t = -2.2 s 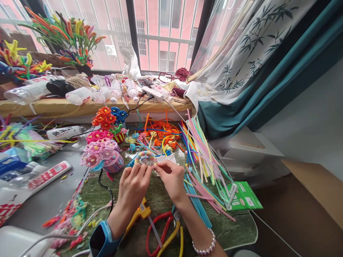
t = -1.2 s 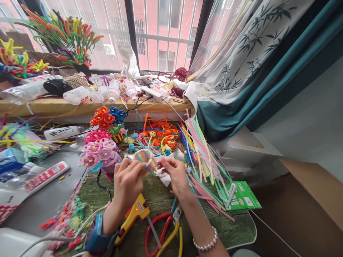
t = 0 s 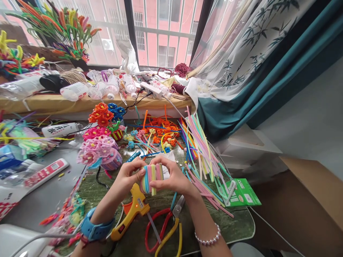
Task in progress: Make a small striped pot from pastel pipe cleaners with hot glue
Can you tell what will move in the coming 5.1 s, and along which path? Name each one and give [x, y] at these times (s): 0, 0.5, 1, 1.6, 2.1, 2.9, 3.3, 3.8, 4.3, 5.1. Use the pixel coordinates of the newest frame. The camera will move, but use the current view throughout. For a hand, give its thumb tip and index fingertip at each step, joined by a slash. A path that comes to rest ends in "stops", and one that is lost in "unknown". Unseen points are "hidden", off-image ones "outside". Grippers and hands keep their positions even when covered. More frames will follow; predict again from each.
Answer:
striped pastel pipe cleaner pot: [152, 178] [151, 178] [152, 178] [151, 176] [149, 177] [151, 180] [150, 176] [148, 174] [148, 175] [151, 168]
left hand: [149, 170]/[148, 176] [148, 171]/[147, 175] [150, 170]/[148, 175] [149, 169]/[149, 172] [149, 169]/[146, 175] [151, 170]/[150, 177] [149, 167]/[147, 172] [147, 166]/[145, 171] [148, 167]/[146, 171] [145, 173]/[146, 166]
right hand: [149, 184]/[151, 168] [149, 190]/[150, 168] [151, 179]/[152, 169] [151, 186]/[151, 167] [150, 179]/[150, 167] [151, 167]/[153, 170] [149, 174]/[150, 163] [147, 190]/[147, 162] [149, 186]/[145, 164] [154, 165]/[155, 166]

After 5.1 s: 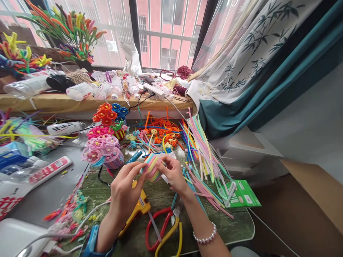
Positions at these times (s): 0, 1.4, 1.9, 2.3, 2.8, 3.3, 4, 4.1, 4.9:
striped pastel pipe cleaner pot: [153, 167] [156, 168] [157, 169] [155, 171] [155, 174] [156, 175] [140, 156] stops
left hand: [147, 172]/[148, 165] [148, 178]/[152, 172] [148, 179]/[152, 172] [156, 175]/[156, 163] [154, 178]/[156, 161] [156, 185]/[158, 163] [139, 164]/[142, 166] [140, 166]/[143, 167] [158, 186]/[163, 185]
right hand: [156, 164]/[157, 166] [158, 163]/[161, 167] [157, 168]/[162, 166] [161, 162]/[162, 166] [160, 161]/[160, 169] [159, 162]/[160, 170] [173, 153]/[171, 151] [172, 153]/[171, 152] [193, 174]/[188, 173]

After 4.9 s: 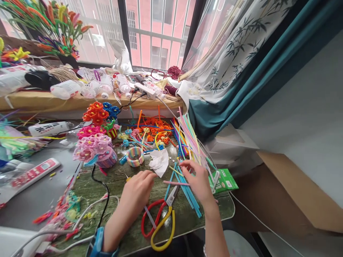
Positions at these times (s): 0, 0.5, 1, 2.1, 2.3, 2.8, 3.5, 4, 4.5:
light blue pipe cleaner piece: hidden hidden hidden [182, 177] [171, 178] [136, 155] [146, 154] [147, 158] [145, 156]
pink pipe cleaner piece: [176, 183] [178, 184] [178, 180] [183, 188] [168, 181] [144, 157] [161, 177] stops
left hand: [151, 180]/[156, 179] [167, 183]/[167, 187] [163, 177]/[162, 180] [174, 177]/[175, 172] [165, 170]/[167, 172] [135, 158]/[139, 158] [147, 161]/[147, 170] [148, 165]/[145, 176] [143, 162]/[142, 158]
right hand: [183, 167]/[179, 167] [182, 185]/[180, 186] [192, 182]/[190, 183] [191, 185]/[190, 187] [173, 181]/[174, 179] [151, 153]/[149, 154] [147, 152]/[145, 158] [147, 153]/[145, 157] [149, 148]/[148, 152]

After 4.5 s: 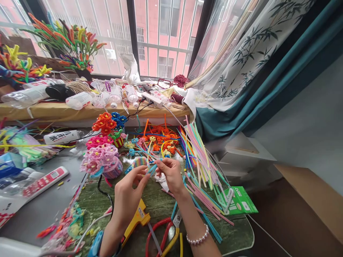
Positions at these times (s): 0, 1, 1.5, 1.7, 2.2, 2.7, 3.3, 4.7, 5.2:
light blue pipe cleaner piece: [152, 169] [152, 168] [151, 169] [151, 169] [150, 169] [144, 173] [143, 175] [144, 173] [152, 170]
left hand: [150, 175]/[149, 170] [148, 177]/[149, 171] [144, 178]/[147, 173] [145, 178]/[147, 172] [144, 176]/[145, 173] [144, 175]/[141, 180] [141, 177]/[143, 178] [143, 176]/[142, 175] [148, 179]/[146, 173]
right hand: [157, 161]/[156, 164] [156, 160]/[154, 164] [157, 160]/[156, 164] [157, 160]/[156, 164] [157, 160]/[156, 163] [147, 172]/[145, 168] [143, 178]/[140, 180] [144, 177]/[141, 178] [154, 167]/[155, 165]

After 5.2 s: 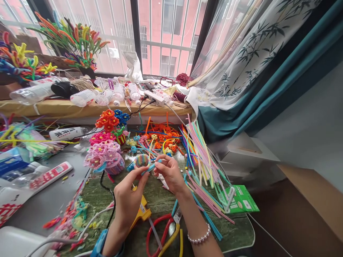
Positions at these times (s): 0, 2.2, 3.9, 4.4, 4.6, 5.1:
yellow hot glue gun: [143, 211] [128, 192] [126, 193] [121, 193] [119, 192] [113, 192]
light blue pipe cleaner piece: [153, 166] [144, 165] stops
left hand: [149, 175]/[147, 169] [135, 200]/[136, 201] [133, 201]/[134, 208] unknown
right hand: [155, 163]/[156, 162] [152, 167]/[153, 168] stops

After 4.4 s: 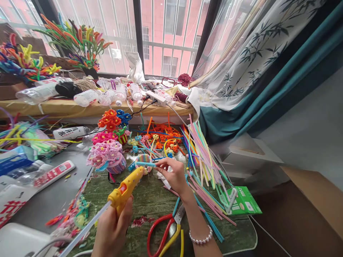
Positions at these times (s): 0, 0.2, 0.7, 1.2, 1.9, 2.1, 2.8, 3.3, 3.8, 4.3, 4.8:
striped pastel pipe cleaner pot: [144, 161] [144, 161] [144, 161] [144, 161] [145, 160] [144, 159] [145, 161] [146, 160] [146, 160] [149, 172] [147, 161]
yellow hot glue gun: [123, 191] [121, 191] [116, 190] [139, 205] [139, 209] stops
light blue pipe cleaner piece: [146, 164] [147, 164] [147, 163] [153, 160] [162, 170] [160, 168] [154, 168] [151, 165] [152, 164] [154, 169] [155, 171]
right hand: [155, 166]/[155, 167] [156, 166]/[155, 167] [157, 165]/[156, 167] [162, 162]/[162, 162] [170, 173]/[167, 175] [168, 173]/[165, 174] [158, 171]/[156, 173] [154, 169]/[151, 170] [157, 169]/[148, 167] [158, 162]/[153, 158] [152, 162]/[151, 159]

